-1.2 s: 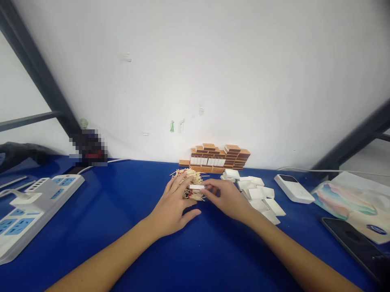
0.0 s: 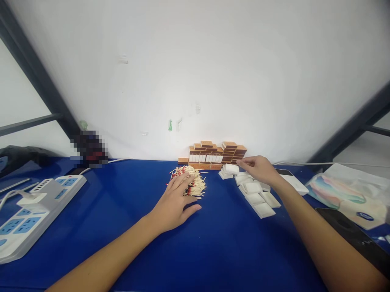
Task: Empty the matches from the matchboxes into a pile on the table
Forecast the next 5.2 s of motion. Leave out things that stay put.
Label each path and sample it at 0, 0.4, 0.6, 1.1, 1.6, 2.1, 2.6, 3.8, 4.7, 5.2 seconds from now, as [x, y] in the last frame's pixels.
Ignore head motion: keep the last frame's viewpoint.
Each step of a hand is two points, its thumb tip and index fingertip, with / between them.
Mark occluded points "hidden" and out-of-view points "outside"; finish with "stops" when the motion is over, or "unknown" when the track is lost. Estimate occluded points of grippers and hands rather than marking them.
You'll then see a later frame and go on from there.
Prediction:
brown matchbox sleeve: [183, 160] [183, 160] [183, 159] [184, 160] [191, 173] [191, 185] [193, 184] [245, 141] [240, 144] [240, 144]
white matchbox tray: hidden hidden hidden hidden hidden [181, 186] [183, 184] [187, 181] [186, 184] [188, 186]
left hand: [199, 207]/[199, 201] [179, 163]/[179, 158] [183, 159]/[180, 158] [183, 165]/[180, 162] [188, 179]/[186, 170] [188, 193]/[189, 179] [189, 188]/[189, 179] [186, 190]/[183, 174] [187, 192]/[184, 177] [187, 193]/[185, 178]
right hand: [237, 161]/[239, 166] [240, 162]/[239, 165] [233, 167]/[234, 173] [232, 168]/[233, 174] [206, 181]/[202, 176] [201, 184]/[197, 186] [202, 188]/[201, 189] [246, 143]/[246, 150] [246, 141]/[250, 145] [239, 152]/[245, 151]

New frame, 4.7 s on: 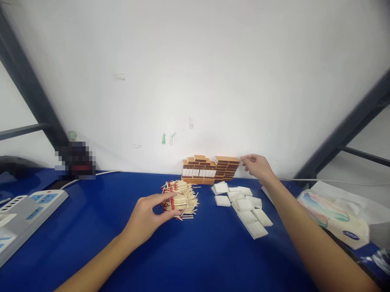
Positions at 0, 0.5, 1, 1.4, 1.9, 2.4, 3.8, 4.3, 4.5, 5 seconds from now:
white matchbox tray: [179, 203] [180, 205] [181, 206] [181, 206] [181, 205] [179, 204] [185, 197] [200, 194] [216, 192] hidden
white matchbox tray: [222, 200] [222, 200] [222, 200] [222, 200] [222, 200] [222, 200] [222, 200] [222, 200] [222, 200] [211, 207]
left hand: [179, 212]/[177, 194] [179, 214]/[177, 196] [180, 216]/[179, 198] [180, 216]/[179, 198] [180, 215]/[179, 197] [179, 214]/[178, 196] [182, 228]/[186, 221] [184, 231]/[185, 230] [184, 235]/[185, 236] [184, 231]/[186, 232]
right hand: [239, 157]/[242, 161] [232, 167]/[238, 167] [232, 178]/[236, 177] [231, 177]/[236, 178] [224, 179]/[232, 171] [234, 173]/[243, 171] [190, 200]/[187, 196] [207, 193]/[205, 193] [218, 192]/[223, 200] [209, 198]/[208, 192]

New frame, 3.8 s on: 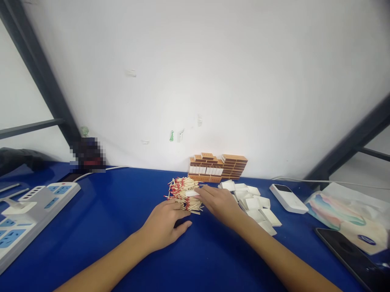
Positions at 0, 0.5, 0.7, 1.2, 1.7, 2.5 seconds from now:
white matchbox tray: [192, 193] [207, 190] [224, 189] hidden hidden hidden
white matchbox tray: [231, 198] [231, 198] [231, 198] [218, 203] [221, 198] hidden
left hand: [190, 222]/[193, 216] [192, 225]/[193, 225] [192, 229]/[193, 230] [192, 226]/[193, 226] [194, 226]/[193, 224] [186, 211]/[186, 213]
right hand: [197, 196]/[194, 192] [214, 189]/[213, 190] [226, 189]/[230, 197] [216, 194]/[214, 188] [219, 191]/[218, 189] [222, 190]/[220, 190]

